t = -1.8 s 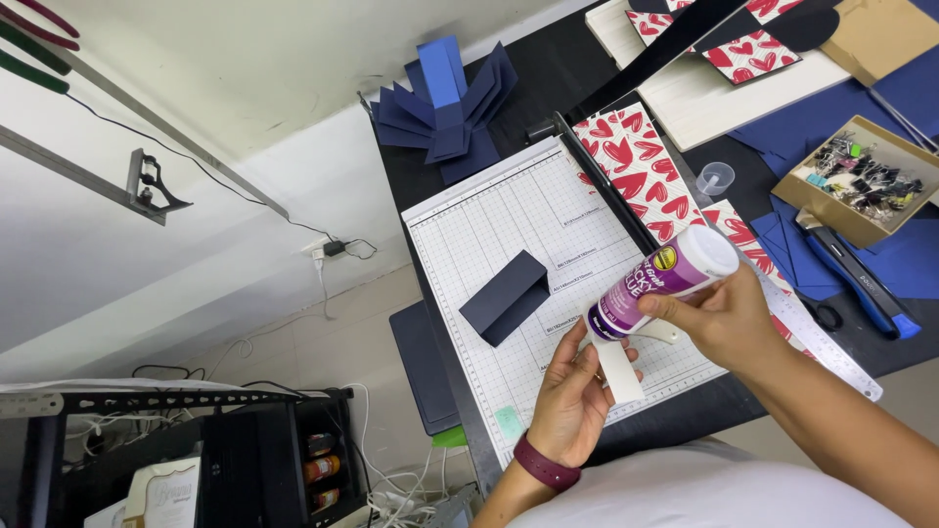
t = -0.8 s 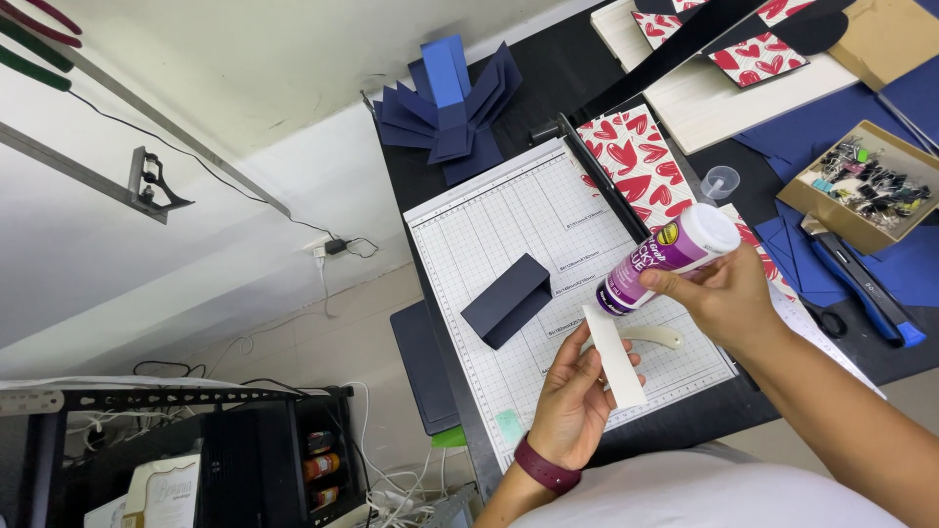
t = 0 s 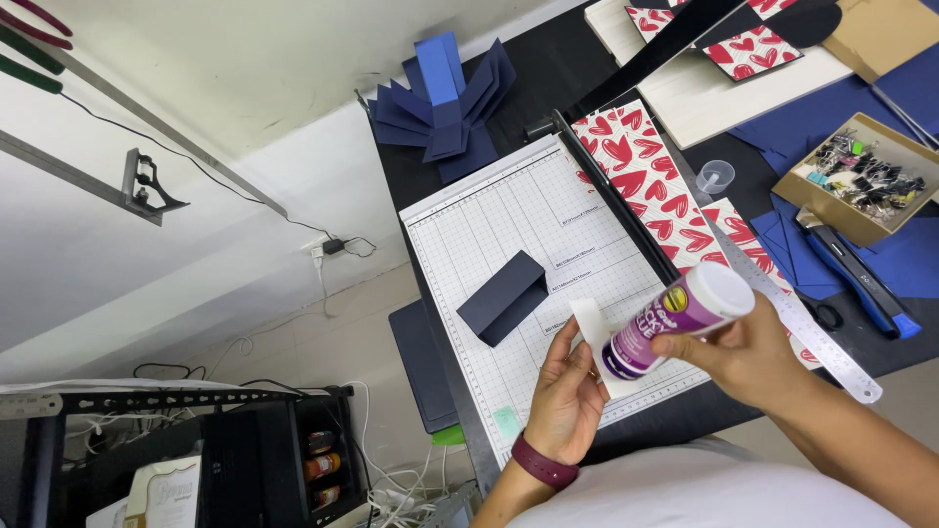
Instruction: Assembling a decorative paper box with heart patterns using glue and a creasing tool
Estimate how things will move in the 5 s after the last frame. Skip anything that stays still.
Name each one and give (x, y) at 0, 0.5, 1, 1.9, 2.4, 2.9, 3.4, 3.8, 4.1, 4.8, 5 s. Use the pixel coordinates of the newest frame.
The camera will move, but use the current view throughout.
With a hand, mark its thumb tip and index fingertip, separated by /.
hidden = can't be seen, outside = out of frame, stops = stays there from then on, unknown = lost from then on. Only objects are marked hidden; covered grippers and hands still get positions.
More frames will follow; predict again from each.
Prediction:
purple tacky glue bottle: (675, 321) (670, 291) (666, 286) (671, 303) (769, 129) (745, 139) (734, 156) stops
small heart-patterned paper strip with white back: (600, 345) (613, 356) (608, 352) (612, 353) (611, 348) (602, 338) (577, 331) (586, 337) (571, 345) (494, 288) (496, 288)
left hand: (587, 347)/(584, 315) (593, 353)/(590, 317) (589, 349)/(588, 313) (595, 341)/(594, 309) (596, 344)/(594, 314) (596, 342)/(593, 310) (590, 351)/(561, 283) (582, 363)/(574, 286) (568, 368)/(556, 293) (480, 336)/(455, 313) (481, 332)/(458, 314)
right hand: (655, 347)/(665, 312) (648, 315)/(664, 276) (645, 310)/(663, 267) (649, 323)/(666, 298) (744, 130)/(783, 118) (716, 144)/(764, 114) (793, 146)/(823, 107) (625, 354)/(596, 313) (609, 351)/(586, 322) (543, 278)/(516, 255) (541, 278)/(515, 257)

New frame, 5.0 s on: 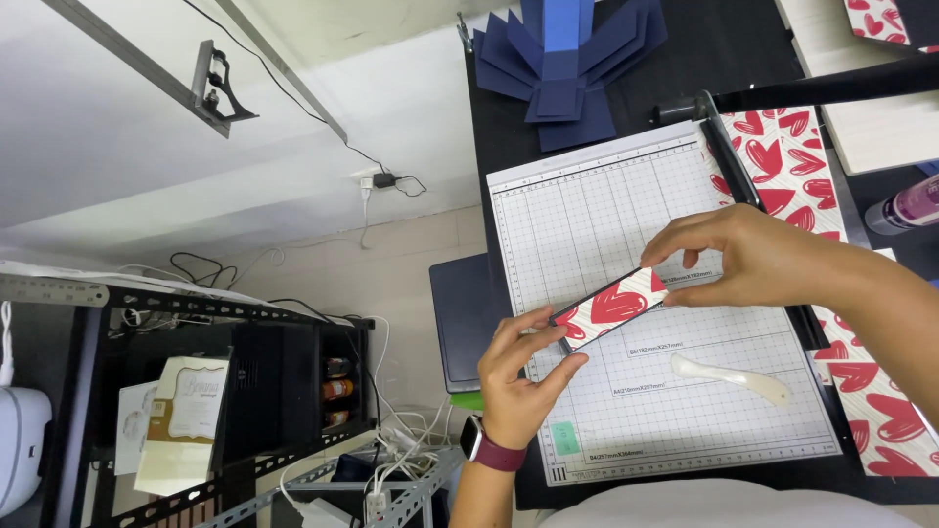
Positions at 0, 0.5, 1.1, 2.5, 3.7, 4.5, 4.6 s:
dark navy paper box: (613, 317) (613, 318) (614, 318) (613, 318) (614, 316) (632, 305) (628, 307)
small heart-patterned paper strip with white back: (612, 307) (611, 307) (613, 306) (613, 307) (613, 305) (637, 299) (636, 298)
left hand: (585, 355)/(564, 329) (586, 354)/(568, 330) (588, 354)/(570, 330) (586, 352)/(571, 330) (585, 344)/(560, 314) (652, 353)/(625, 346) (650, 356)/(622, 349)
right hand: (669, 306)/(640, 272) (669, 309)/(640, 273) (672, 311)/(641, 271) (664, 314)/(634, 281) (662, 310)/(631, 277) (612, 324)/(613, 332) (616, 306)/(616, 312)

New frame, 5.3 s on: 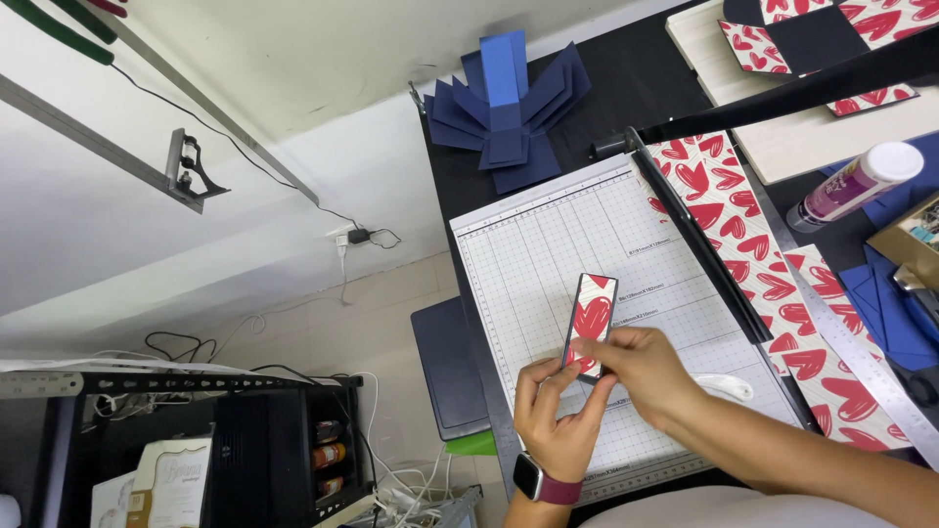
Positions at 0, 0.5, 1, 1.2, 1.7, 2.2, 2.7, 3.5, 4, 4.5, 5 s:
dark navy paper box: (591, 329) (590, 327) (591, 327) (592, 327) (596, 326) (601, 327) (597, 329) (564, 312) (590, 312) (576, 311) (576, 311)
small heart-patterned paper strip with white back: (591, 323) (590, 320) (591, 320) (592, 320) (596, 321) (602, 323) (598, 325) (598, 279) hidden hidden hidden
left hand: (612, 373)/(578, 368) (606, 366)/(563, 356) (609, 369)/(567, 359) (609, 368)/(567, 360) (612, 370)/(577, 364) (621, 374)/(579, 364) (627, 386)/(574, 362) (525, 341)/(543, 293) (610, 335)/(563, 288) (650, 416)/(639, 404) (688, 425)/(684, 420)
right hand: (575, 343)/(581, 352) (588, 361)/(587, 377) (589, 362)/(599, 376) (588, 361)/(601, 378) (570, 339)/(574, 340) (584, 350)/(619, 371) (612, 279)/(614, 305) (791, 352)/(795, 365) (730, 235)/(722, 238) (685, 212)/(696, 220) (677, 210)/(679, 216)

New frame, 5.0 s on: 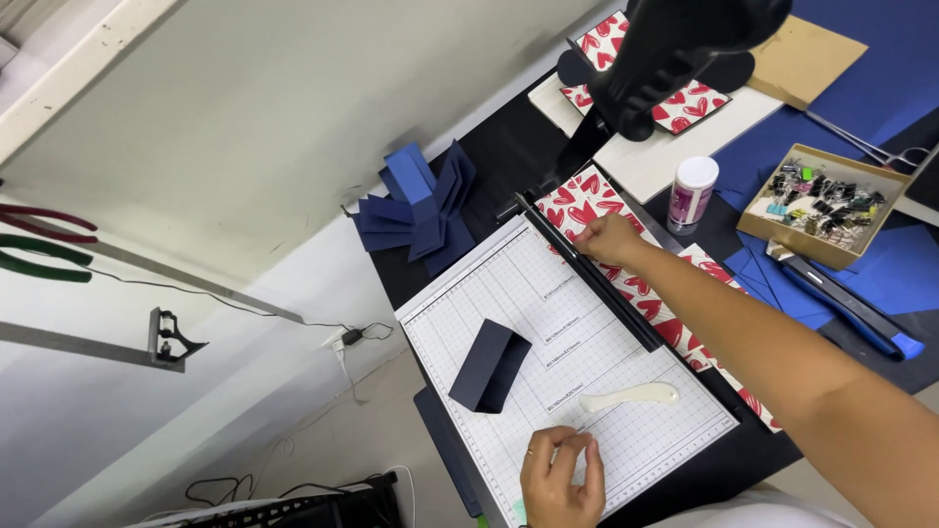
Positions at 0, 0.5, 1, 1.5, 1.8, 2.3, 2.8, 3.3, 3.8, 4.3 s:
purple tacky glue bottle: (691, 194) (691, 194) (691, 194) (691, 194) (691, 194) (690, 189) (690, 189) (718, 165) (777, 134) (638, 306)
small heart-patterned paper strip with white back: hidden hidden hidden (603, 382) (597, 385) (586, 394) (586, 409) (595, 407) (592, 416) (599, 419)
left hand: (591, 441)/(589, 437) (591, 445)/(592, 443) (592, 439)/(593, 438) (618, 397)/(597, 381) (618, 402)/(603, 394) (601, 412)/(588, 402) (585, 418)/(573, 398) (580, 416)/(575, 386) (573, 429)/(576, 397) (574, 436)/(580, 399)
right hand: (575, 246)/(578, 250) (578, 250)/(568, 233) (572, 234)/(576, 231) (636, 391)/(627, 377) (643, 415)/(623, 399) (670, 232)/(724, 171) (665, 220)/(695, 196) (674, 205)/(720, 169) (724, 154)/(748, 145) (637, 325)/(625, 298)

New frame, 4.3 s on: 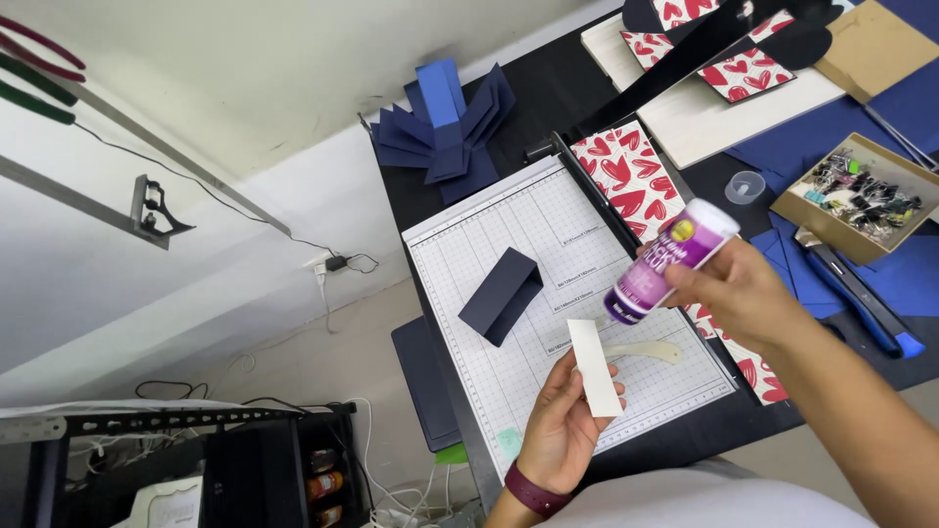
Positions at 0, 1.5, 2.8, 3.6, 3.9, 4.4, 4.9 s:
purple tacky glue bottle: (669, 261) (632, 270) (650, 306) (665, 342) (663, 346) (651, 346) (644, 326)
small heart-patterned paper strip with white back: (594, 368) (593, 368) (590, 367) (577, 362) (576, 362) (576, 359) (585, 362)
left hand: (579, 374)/(587, 344) (577, 374)/(581, 338) (575, 376)/(579, 339) (566, 370)/(565, 342) stops
right hand: (668, 277)/(657, 251) (620, 285)/(631, 238) (639, 319)/(655, 271) (656, 357)/(663, 313) (654, 364)/(660, 323) (641, 361)/(654, 324) (631, 341)/(648, 307)

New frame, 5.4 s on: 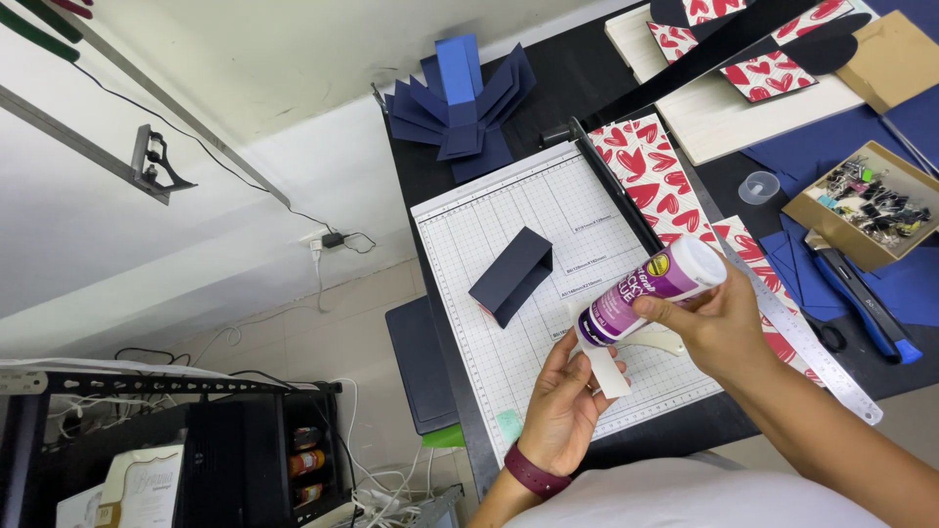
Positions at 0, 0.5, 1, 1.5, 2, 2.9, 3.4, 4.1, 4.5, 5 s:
purple tacky glue bottle: (650, 290) (643, 269) (646, 286) (679, 333) (687, 339) (657, 262) (661, 299) (826, 137) (803, 151) (786, 157)
right hand: (636, 304)/(659, 269) (626, 279)/(653, 242) (629, 299)/(651, 267) (664, 351)/(676, 314) (672, 357)/(682, 320) (640, 271)/(661, 233) (647, 313)/(663, 278) (800, 134)/(861, 115) (777, 145)/(829, 136) (798, 160)/(882, 99)

